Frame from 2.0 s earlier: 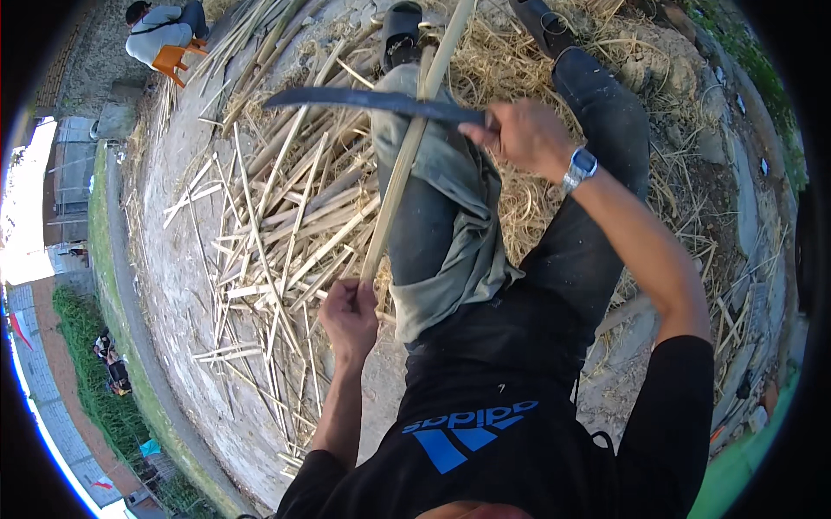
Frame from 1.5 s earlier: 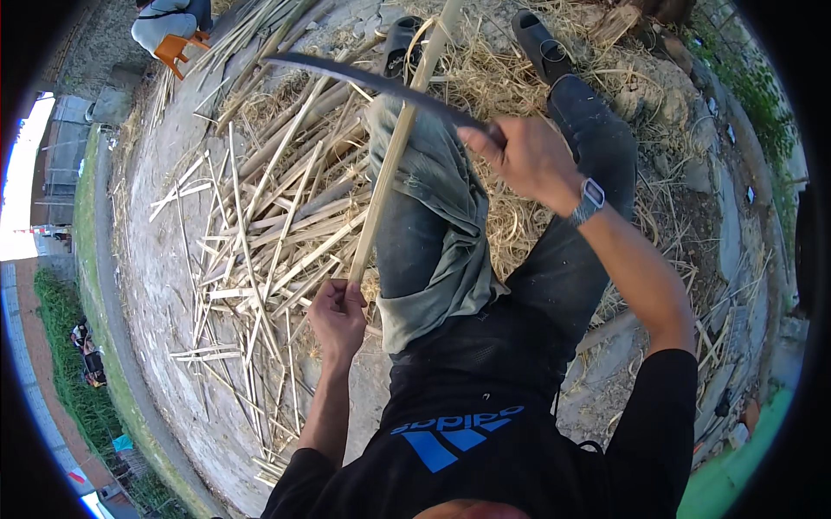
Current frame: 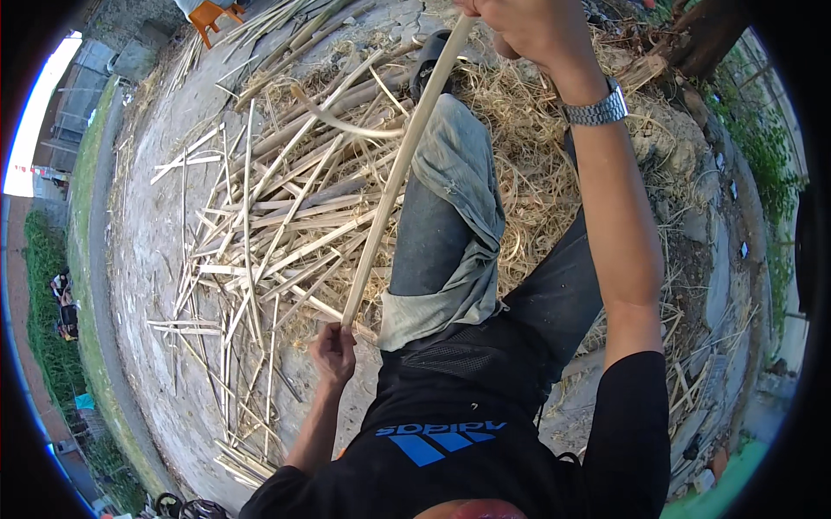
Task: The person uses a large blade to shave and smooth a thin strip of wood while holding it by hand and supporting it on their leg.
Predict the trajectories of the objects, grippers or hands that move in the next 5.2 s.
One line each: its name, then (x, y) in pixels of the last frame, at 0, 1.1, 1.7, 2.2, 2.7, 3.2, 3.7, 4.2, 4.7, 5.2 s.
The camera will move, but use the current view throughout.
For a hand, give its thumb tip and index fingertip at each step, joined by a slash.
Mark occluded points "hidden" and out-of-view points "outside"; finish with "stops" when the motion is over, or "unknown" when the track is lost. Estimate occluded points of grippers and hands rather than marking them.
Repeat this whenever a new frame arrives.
large dark machete with wooden handle: hidden (439, 55) (429, 82) (495, 121) (511, 120) (421, 157) (424, 138) (397, 147) (464, 111) (406, 137)
long pale bamboo strip: (401, 162) (421, 190) (439, 204) (429, 211) (434, 205) (436, 208) (423, 204) (424, 210) (430, 202) (426, 201)
left hand: (345, 323)/(347, 328) (366, 329)/(362, 337) (386, 319)/(375, 331) (375, 262)/(362, 274) (386, 260)/(375, 262) (430, 220)/(413, 225) (431, 212)/(409, 217) (432, 216)/(410, 224) (434, 213)/(415, 220) (427, 223)/(411, 228)
right hand: outside/(506, 3) (438, 78)/(456, 72) (409, 109)/(454, 113) (535, 156)/(536, 181) (533, 170)/(544, 177) (478, 222)/(502, 217) (447, 171)/(483, 181) (447, 179)/(483, 184) (465, 146)/(499, 150) (462, 157)/(499, 161)

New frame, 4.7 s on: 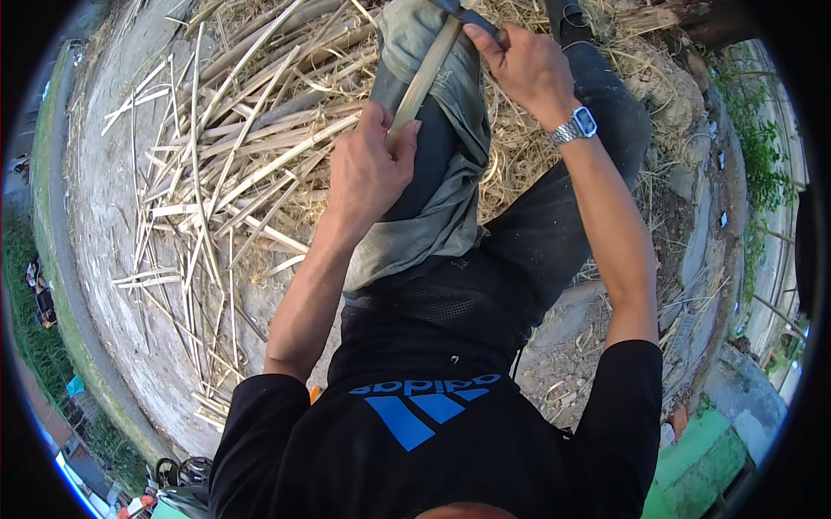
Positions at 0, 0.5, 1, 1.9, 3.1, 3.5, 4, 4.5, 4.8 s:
large dark machete with wooden handle: (457, 10) (381, 35) outside (367, 72) outside outside (666, 57) outside (409, 32)
long pale bamboo strip: (406, 110) (400, 109) (401, 115) (424, 87) (383, 136) (30, 187) (430, 101) (436, 92) (405, 82)
left hand: (411, 123)/(386, 132) (401, 135)/(381, 141) (381, 175)/(361, 178) (407, 109)/(400, 135) (330, 201)/(323, 219) unknown
right hand: (455, 48)/(494, 60) (450, 61)/(493, 73) (535, 15)/(555, 52) (438, 117)/(481, 130) (600, 9)/(601, 50) (539, 22)/(546, 53) (543, 43)/(567, 62) (555, 8)/(570, 30) (449, 109)/(488, 132)

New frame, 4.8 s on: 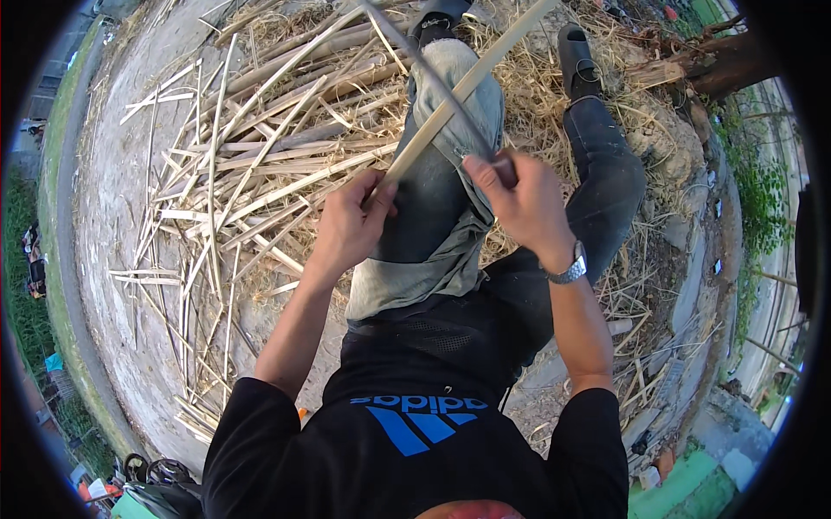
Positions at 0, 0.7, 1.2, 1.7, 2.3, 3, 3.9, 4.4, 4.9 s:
large dark machete with wooden handle: (439, 84) (408, 101) (420, 88) (522, 70) (541, 52) (393, 145) (404, 112) (622, 55) (394, 131)
long pale bamboo strip: (428, 130) (425, 148) (411, 158) (383, 169) (380, 159) (425, 143) (398, 162) (415, 143) (455, 132)
left hand: (390, 182)/(390, 187) (396, 202)/(393, 213) (365, 231)/(363, 236) (314, 271)/(313, 273) (294, 276)/(291, 278) (380, 206)/(365, 212) (322, 272)/(312, 276) (332, 246)/(331, 270) (419, 162)/(410, 199)
right hand: (467, 162)/(499, 185) (468, 141)/(506, 161) (490, 123)/(526, 143) (516, 93)/(539, 114) (539, 74)/(568, 107) (454, 180)/(492, 184) (484, 136)/(516, 151) (615, 75)/(596, 119) (460, 174)/(497, 185)

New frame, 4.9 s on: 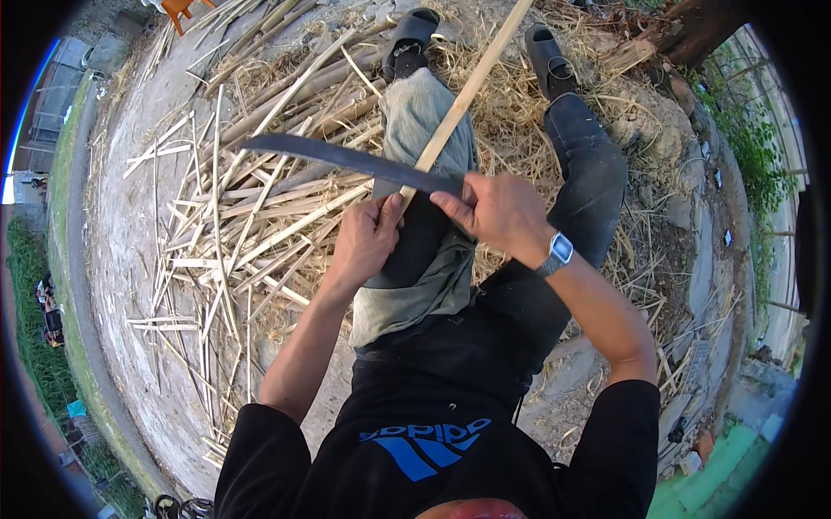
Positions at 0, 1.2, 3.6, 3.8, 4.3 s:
large dark machete with wooden handle: (370, 165) (353, 138) (545, 54) (591, 103) (620, 89)
long pale bamboo strip: (428, 156) (401, 147) (315, 198) (348, 198) (415, 175)
left hand: (398, 190)/(396, 226) (371, 193)/(376, 229) (303, 206)/(322, 169) (362, 187)/(382, 158) (310, 256)/(307, 243)
right hand: (437, 196)/(478, 200) (410, 181)/(456, 185) (435, 124)/(455, 142) (482, 116)/(503, 129) (556, 86)/(570, 100)

